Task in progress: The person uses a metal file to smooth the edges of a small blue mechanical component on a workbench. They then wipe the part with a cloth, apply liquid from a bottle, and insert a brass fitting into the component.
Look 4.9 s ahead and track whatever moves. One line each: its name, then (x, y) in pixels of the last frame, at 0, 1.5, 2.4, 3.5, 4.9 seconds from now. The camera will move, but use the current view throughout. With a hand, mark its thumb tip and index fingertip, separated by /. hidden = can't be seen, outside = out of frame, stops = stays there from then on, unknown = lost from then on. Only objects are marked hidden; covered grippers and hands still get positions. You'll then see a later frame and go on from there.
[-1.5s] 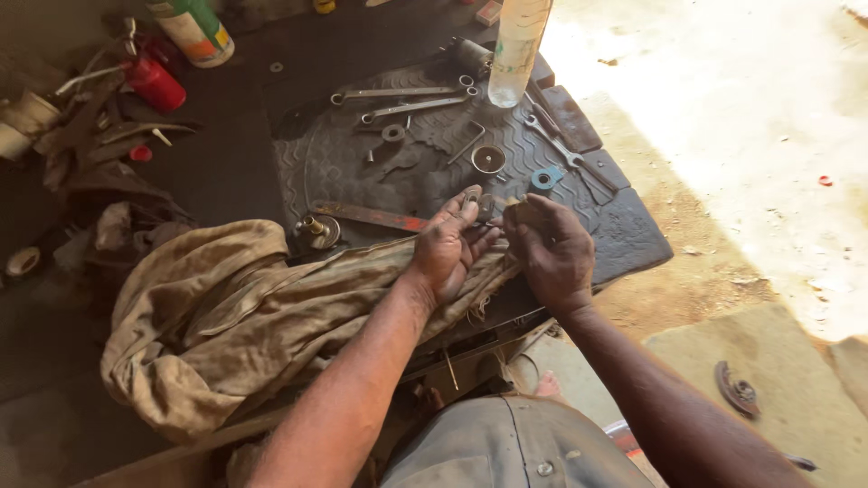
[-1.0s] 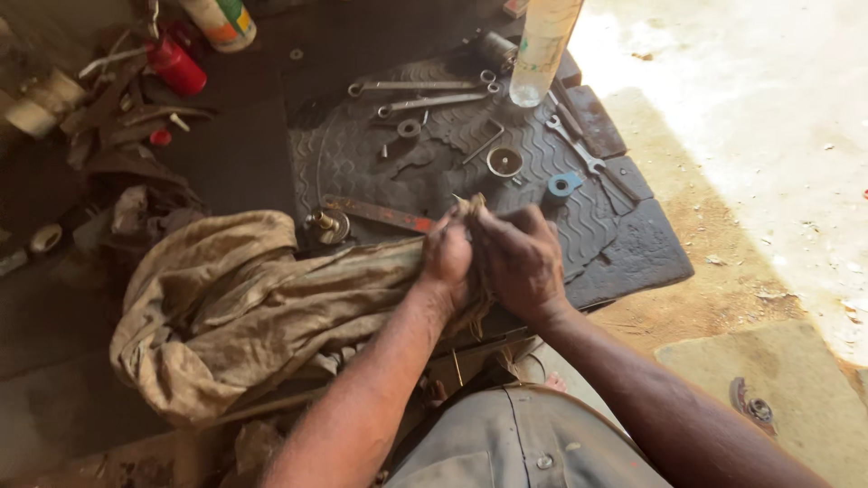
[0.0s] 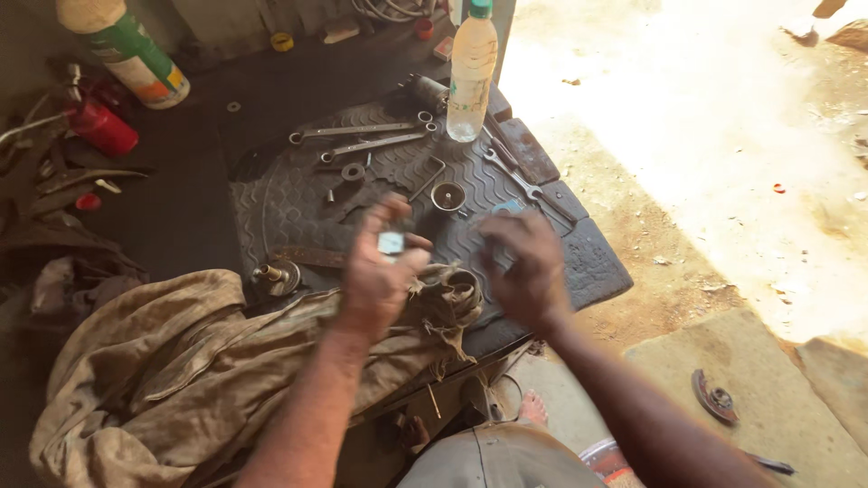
small U-shaped metal bracket: (391, 243) (482, 243) (486, 240) (497, 235) (492, 224)
small blue solenoid coil: (507, 209) (511, 234) (499, 244) (507, 243) (487, 223)
left hand: (421, 251)/(408, 206) (489, 255)/(482, 229) (491, 269)/(483, 223) (493, 250)/(490, 209) (479, 208)/(487, 216)
right hand: (470, 248)/(469, 219) (513, 248)/(508, 218) (495, 252)/(490, 225) (487, 249)/(492, 198) (500, 231)/(498, 206)

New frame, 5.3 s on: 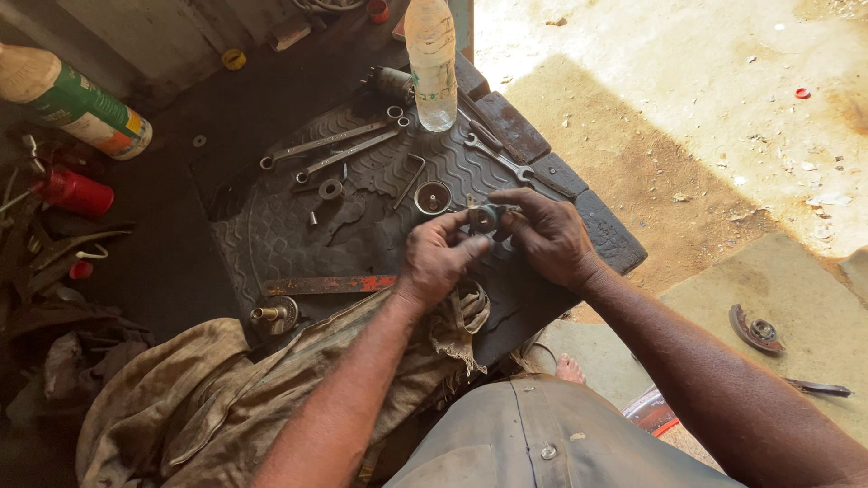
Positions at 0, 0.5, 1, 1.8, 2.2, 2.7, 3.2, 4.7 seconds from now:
small U-shaped metal bracket: (481, 218) (486, 232) (485, 233) (491, 222) (491, 227) (491, 229) (492, 233) (499, 208)
left hand: (486, 236)/(488, 214) (499, 252)/(473, 218) (493, 249)/(479, 213) (484, 238)/(479, 210) (483, 242)/(481, 214) (483, 248)/(478, 215) (481, 251)/(478, 219) (383, 263)/(371, 236)
right hand: (499, 215)/(490, 193) (510, 220)/(491, 215) (500, 222)/(490, 206) (493, 248)/(486, 205) (490, 250)/(488, 213) (490, 246)/(486, 220) (493, 252)/(490, 218) (504, 225)/(503, 186)

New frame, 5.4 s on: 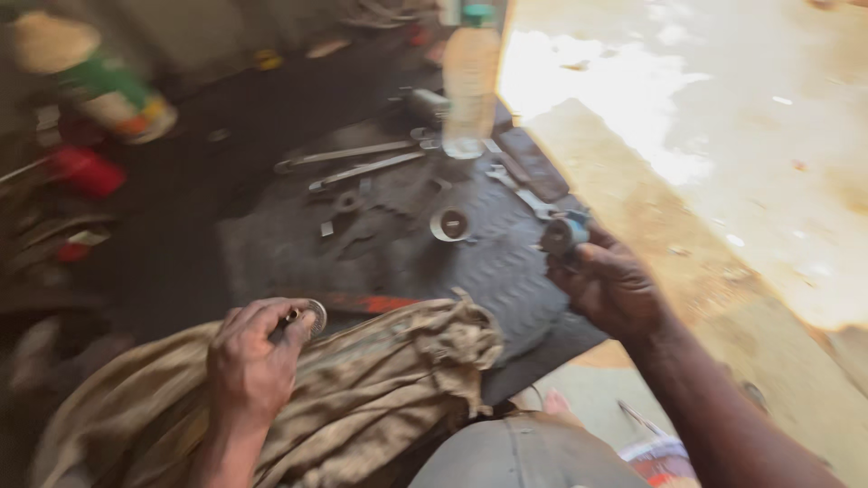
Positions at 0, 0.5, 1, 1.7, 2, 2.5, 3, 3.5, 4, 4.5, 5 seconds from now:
small U-shaped metal bracket: (557, 239) (620, 237) (579, 233) (578, 251) (601, 241) (586, 244) (583, 259) (580, 260) (589, 273) (577, 261) (575, 261)
small blue solenoid coil: (571, 232) (638, 228) (601, 219) (600, 237) (626, 222) (608, 229) (598, 249) (591, 248) (601, 258) (590, 251) (586, 249)
brass fitting with round base: (301, 319) (527, 256) (554, 243) (571, 252) (597, 239) (569, 244) (550, 264) (552, 272) (569, 284) (546, 269) (556, 278)
left hand: (313, 314)/(308, 301) (538, 255)/(540, 252) (561, 255)/(543, 216) (564, 264)/(566, 199) (590, 251)/(599, 175) (567, 252)/(570, 196) (556, 272)/(562, 233) (558, 274)/(561, 233) (569, 287)/(580, 230) (554, 275)/(556, 227) (554, 278)/(559, 228)
right hand: (581, 253)/(561, 223) (649, 247)/(625, 223) (612, 235)/(572, 217) (607, 260)/(568, 230) (627, 254)/(596, 218) (604, 264)/(587, 225) (592, 280)/(585, 236) (593, 277)/(572, 246) (605, 274)/(579, 267) (591, 281)/(573, 244) (586, 270)/(571, 254)

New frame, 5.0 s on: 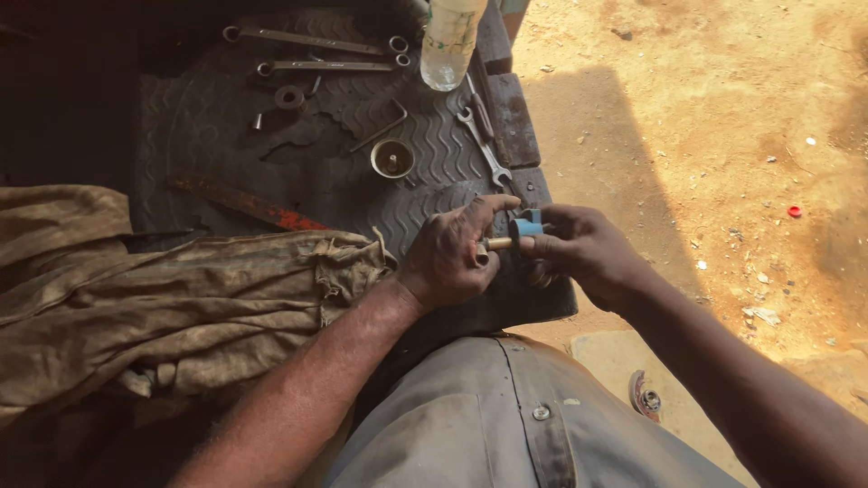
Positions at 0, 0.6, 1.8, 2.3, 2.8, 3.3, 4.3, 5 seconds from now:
small U-shaped metal bracket: (515, 237) (515, 230) (517, 220) (517, 236) (515, 221) (513, 218) (510, 224) (517, 225)
small blue solenoid coil: (526, 228) (525, 221) (498, 211) (487, 196) stops
brass fitting with round base: (488, 248) (486, 245) (462, 212) (447, 200) (465, 226) (464, 224) (464, 227) (473, 231)
left hand: (488, 248)/(509, 198) (486, 250)/(512, 189) (490, 224)/(489, 180) (476, 205)/(470, 179) (489, 229)/(486, 182) (495, 231)/(486, 179) (496, 237)/(492, 186) (493, 235)/(494, 197)
right hand: (521, 249)/(515, 229) (521, 235)/(508, 230) (499, 232)/(499, 201) (518, 245)/(523, 195) (530, 228)/(518, 198) (517, 237)/(515, 197) (510, 241)/(508, 203) (516, 239)/(514, 208)

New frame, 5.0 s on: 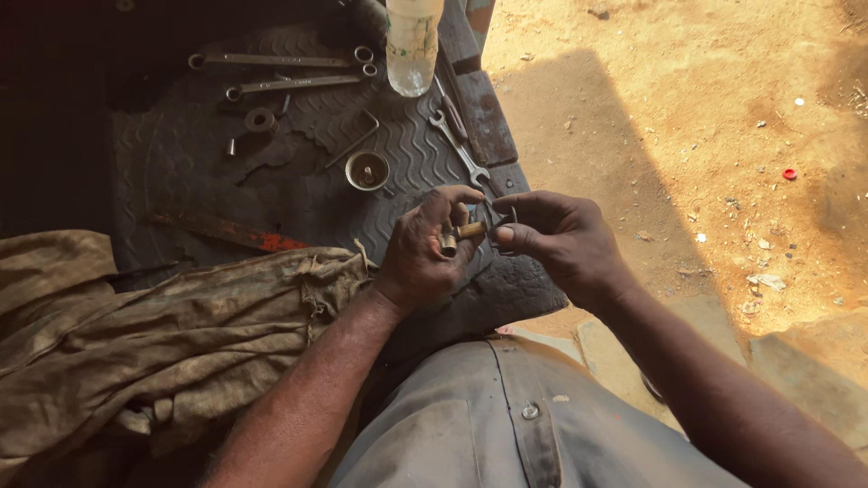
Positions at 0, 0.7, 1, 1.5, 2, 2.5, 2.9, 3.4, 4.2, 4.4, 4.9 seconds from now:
small U-shaped metal bracket: (500, 224) (510, 225) (479, 256) (477, 267) (491, 209) (488, 220) (497, 228) (481, 234) (477, 255) (474, 250) (472, 245)
brass fitting with round base: (457, 235) (432, 205) (433, 205) (431, 203) (442, 211) (442, 217) (444, 224) (454, 231) (425, 261) (412, 244) (410, 242)
left hand: (478, 236)/(473, 198) (458, 215)/(451, 174) (458, 214)/(452, 172) (461, 214)/(454, 172) (473, 224)/(466, 178) (477, 228)/(467, 183) (476, 226)/(472, 188) (469, 245)/(476, 189) (464, 270)/(444, 252) (452, 252)/(441, 245) (453, 247)/(449, 242)
right hand: (500, 237)/(496, 207) (511, 237)/(514, 217) (490, 299)/(486, 282) (488, 292)/(491, 249) (503, 219)/(502, 195) (499, 230)/(500, 207) (500, 224)/(496, 221) (497, 244)/(501, 219) (491, 265)/(483, 235) (485, 264)/(480, 224) (478, 250)/(476, 243)

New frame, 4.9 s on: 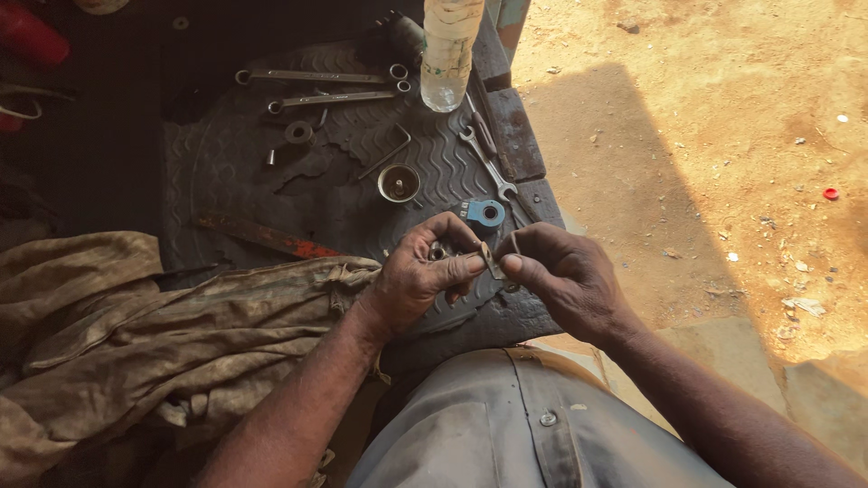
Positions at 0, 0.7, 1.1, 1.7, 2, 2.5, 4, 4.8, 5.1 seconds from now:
small U-shaped metal bracket: (499, 259) (465, 252) (476, 266) (479, 267) (480, 265) (475, 262) (492, 239) (462, 223) (465, 228)
small blue solenoid coil: (486, 213) (488, 212) (500, 192) (467, 227) (471, 229) (467, 234) (513, 227) (495, 223) (496, 226)
brass fitting with round base: (438, 253) (407, 253) (420, 255) (426, 247) (425, 246) (422, 245) (466, 233) (445, 237) (444, 237)
left hand: (480, 259)/(476, 255) (441, 257)/(438, 244) (454, 265)/(449, 252) (459, 265)/(457, 242) (458, 260)/(456, 230) (451, 258)/(451, 228) (482, 245)/(479, 199) (469, 254)/(468, 199) (469, 253)/(457, 194)
right hand: (504, 263)/(502, 257) (492, 233)/(493, 195) (498, 196)/(490, 155) (473, 233)/(463, 200) (471, 217)/(475, 197) (467, 227)/(458, 210) (495, 257)/(511, 220) (487, 248)/(485, 213) (487, 253)/(487, 214)

